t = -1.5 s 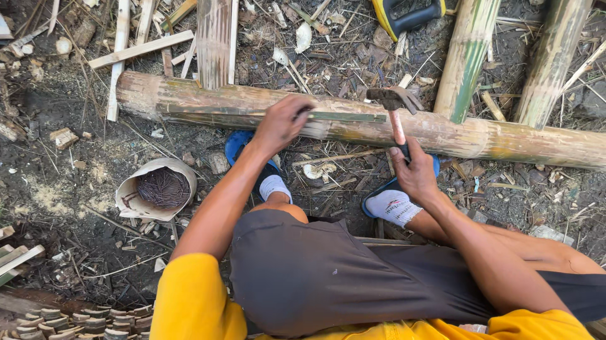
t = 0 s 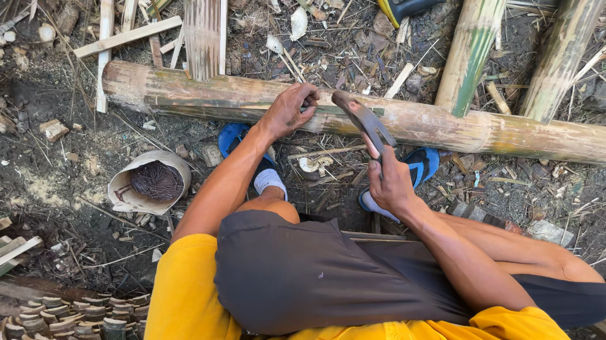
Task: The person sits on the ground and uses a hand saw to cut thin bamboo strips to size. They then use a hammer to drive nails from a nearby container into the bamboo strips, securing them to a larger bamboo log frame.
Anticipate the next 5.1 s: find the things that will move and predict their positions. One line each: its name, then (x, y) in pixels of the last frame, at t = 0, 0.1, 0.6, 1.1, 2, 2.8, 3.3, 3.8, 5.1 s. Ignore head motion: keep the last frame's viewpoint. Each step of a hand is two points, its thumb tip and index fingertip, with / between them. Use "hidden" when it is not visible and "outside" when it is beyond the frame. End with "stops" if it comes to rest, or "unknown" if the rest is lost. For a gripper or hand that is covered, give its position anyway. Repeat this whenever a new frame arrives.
claw hammer with pink and black handle: (370, 144) (366, 145) (366, 132) (363, 138) (361, 131) (349, 137) (356, 130) (369, 129) (367, 138)
thin green-backed bamboo strip: (265, 106) (264, 105) (262, 107) (262, 107) (284, 109) (312, 106) (312, 106) (312, 106) (319, 106)
left hand: (314, 108)/(314, 96) (314, 108)/(315, 96) (320, 101)/(321, 95) (321, 106)/(323, 101) (286, 114)/(292, 89) (170, 151)/(166, 152) (170, 175)/(162, 174) (291, 102)/(292, 99) (310, 106)/(309, 101)
right hand: (375, 162)/(374, 143) (364, 156)/(370, 146) (369, 155)/(375, 151) (365, 154)/(369, 145) (366, 154)/(372, 149) (353, 157)/(361, 151) (360, 153)/(366, 148) (371, 152)/(377, 148) (366, 149)/(374, 142)

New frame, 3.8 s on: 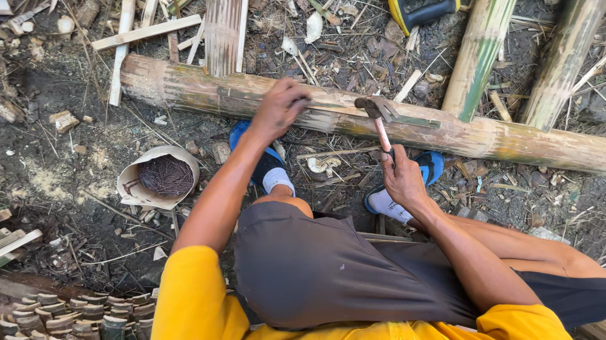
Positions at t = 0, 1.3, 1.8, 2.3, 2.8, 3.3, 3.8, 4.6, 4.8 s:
claw hammer with pink and black handle: (382, 132) (380, 140) (369, 140) (375, 138) (363, 131) (377, 127) (334, 92) (350, 134) (369, 147)
thin green-backed bamboo strip: (328, 107) (333, 108) (330, 109) (330, 104) (329, 105) (330, 106) (368, 120) (376, 125) (376, 125)
left hand: (307, 103)/(308, 99) (324, 107)/(323, 103) (330, 98)/(332, 95) (329, 106)/(333, 100) (329, 107)/(335, 101) (300, 108)/(304, 81) (294, 112)/(298, 94) (164, 179)/(152, 176) (172, 156)/(165, 151)
right hand: (383, 155)/(388, 151) (379, 151)/(386, 145) (372, 159)/(380, 155) (376, 155)/(382, 145) (368, 149)/(377, 147) (375, 150)/(385, 141) (335, 114)/(340, 106) (354, 158)/(358, 143) (370, 170)/(376, 157)

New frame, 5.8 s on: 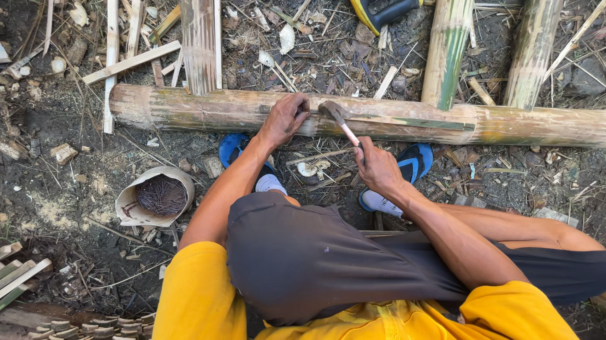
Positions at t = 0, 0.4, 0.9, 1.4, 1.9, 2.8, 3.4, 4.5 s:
claw hammer with pink and black handle: (349, 133) (350, 129) (358, 138) (355, 139) (343, 135) (336, 121) (346, 99) (351, 133)
thin green-backed bamboo strip: (366, 118) (368, 118) (368, 118) (366, 119) (363, 117) (366, 120) (386, 114) (396, 108)
left hand: (307, 114)/(304, 105) (307, 114)/(305, 104) (307, 112)/(310, 103) (315, 111)/(316, 107) (315, 113)/(316, 108) (290, 115)/(289, 100) (169, 198)/(160, 198) (300, 104)/(306, 100)
right hand: (356, 149)/(360, 144) (359, 146)/(365, 141) (364, 156)/(371, 150) (359, 157)/(367, 153) (351, 153)/(358, 147) (341, 143)/(349, 123) (349, 116)/(353, 111) (359, 151)/(359, 137)

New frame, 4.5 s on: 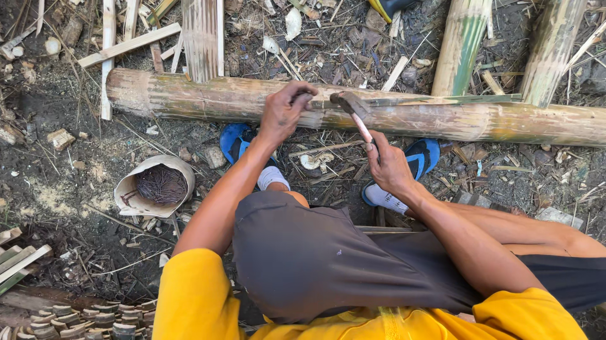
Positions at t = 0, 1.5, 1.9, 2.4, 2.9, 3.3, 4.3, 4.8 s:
claw hammer with pink and black handle: (361, 127) (354, 121) (360, 113) (456, 117) (490, 45) (444, 23) (421, 48) (400, 47)
thin green-backed bamboo strip: (409, 101) (414, 102) (412, 101) (397, 104) (421, 72) (406, 58) (359, 72) (337, 75)
left hand: (309, 96)/(315, 91) (318, 106)/(320, 98) (323, 114)/(321, 100) (324, 138)/(326, 116) (340, 118)/(348, 102) (380, 42)/(419, 14) (346, 67)/(344, 65) (332, 70)/(331, 69)
right hand: (368, 145)/(369, 131) (363, 141)/(370, 137) (367, 139)/(374, 138) (437, 106)/(444, 106) (451, 51)/(462, 48) (410, 61)/(418, 41) (412, 77)/(425, 69) (395, 76)/(408, 65)

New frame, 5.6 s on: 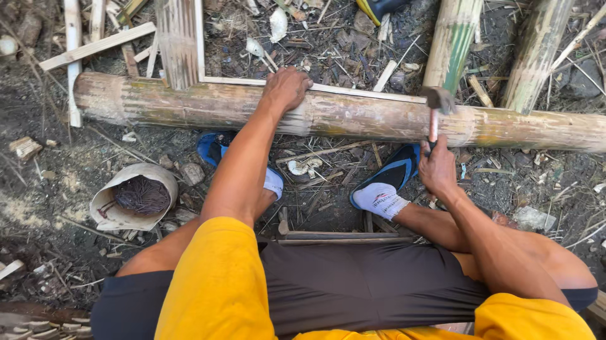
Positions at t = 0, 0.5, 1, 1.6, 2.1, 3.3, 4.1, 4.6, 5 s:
claw hammer with pink and black handle: (434, 125) (338, 85) (250, 68) (248, 54) (289, 1) outside (285, 17) (267, 40) (271, 39)
thin green-backed bamboo strip: (317, 88) (320, 88) (319, 93) (317, 96) (302, 94) (302, 93) (302, 91) (295, 94) (301, 95)
left hand: (310, 81)/(307, 82) (306, 130)/(308, 76) (299, 137)/(283, 101) (299, 135)/(290, 90) (297, 143)/(298, 85) (298, 142)/(296, 87) stops
right hand: (424, 141)/(435, 141) (350, 102)/(356, 92) (266, 81)/(254, 59) (261, 68)/(253, 50) (296, 8)/(294, 17) outside (277, 28)/(281, 33) (279, 47)/(283, 47) (281, 49)/(286, 52)

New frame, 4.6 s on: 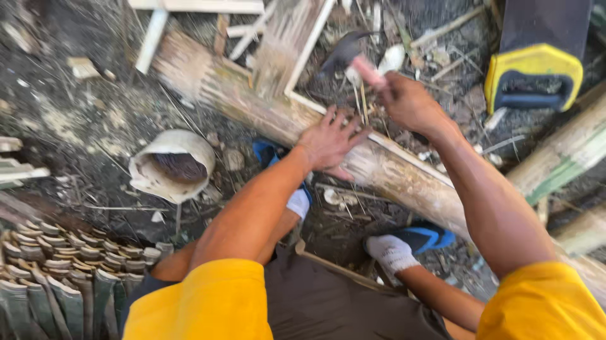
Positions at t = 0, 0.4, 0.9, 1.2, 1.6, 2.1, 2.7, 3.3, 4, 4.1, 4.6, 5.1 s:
claw hammer with pink and black handle: (367, 73) (371, 71) (530, 133) (544, 200) (514, 200) (509, 196) (595, 157) (605, 146) outside (519, 179) (550, 158) (541, 149)
thin green-backed bamboo strip: (371, 135) (377, 139) (393, 141) (386, 131) (388, 135) (388, 135) (389, 137) (386, 134) (382, 132) (383, 133) (384, 136) (392, 138)
left hand: (354, 184)/(371, 127) (354, 182)/(372, 125) (348, 178)/(372, 127) (406, 203)/(441, 152) (415, 202)/(443, 146) (415, 203)/(437, 146) (422, 206)/(440, 148) (420, 203)/(439, 146) (417, 205)/(436, 148) (419, 205)/(437, 147) (418, 206)/(437, 149) (397, 197)/(412, 144)
right hand: (379, 87)/(380, 84) (379, 88)/(380, 88) (528, 150)/(539, 151) (539, 211)/(552, 210) (514, 212)/(521, 206) (510, 211)/(519, 207) (598, 165)/(589, 163) (576, 160)/(570, 156) (602, 149)/(598, 144) (547, 174)/(543, 169) (553, 170)/(543, 175) (544, 152)/(534, 156)

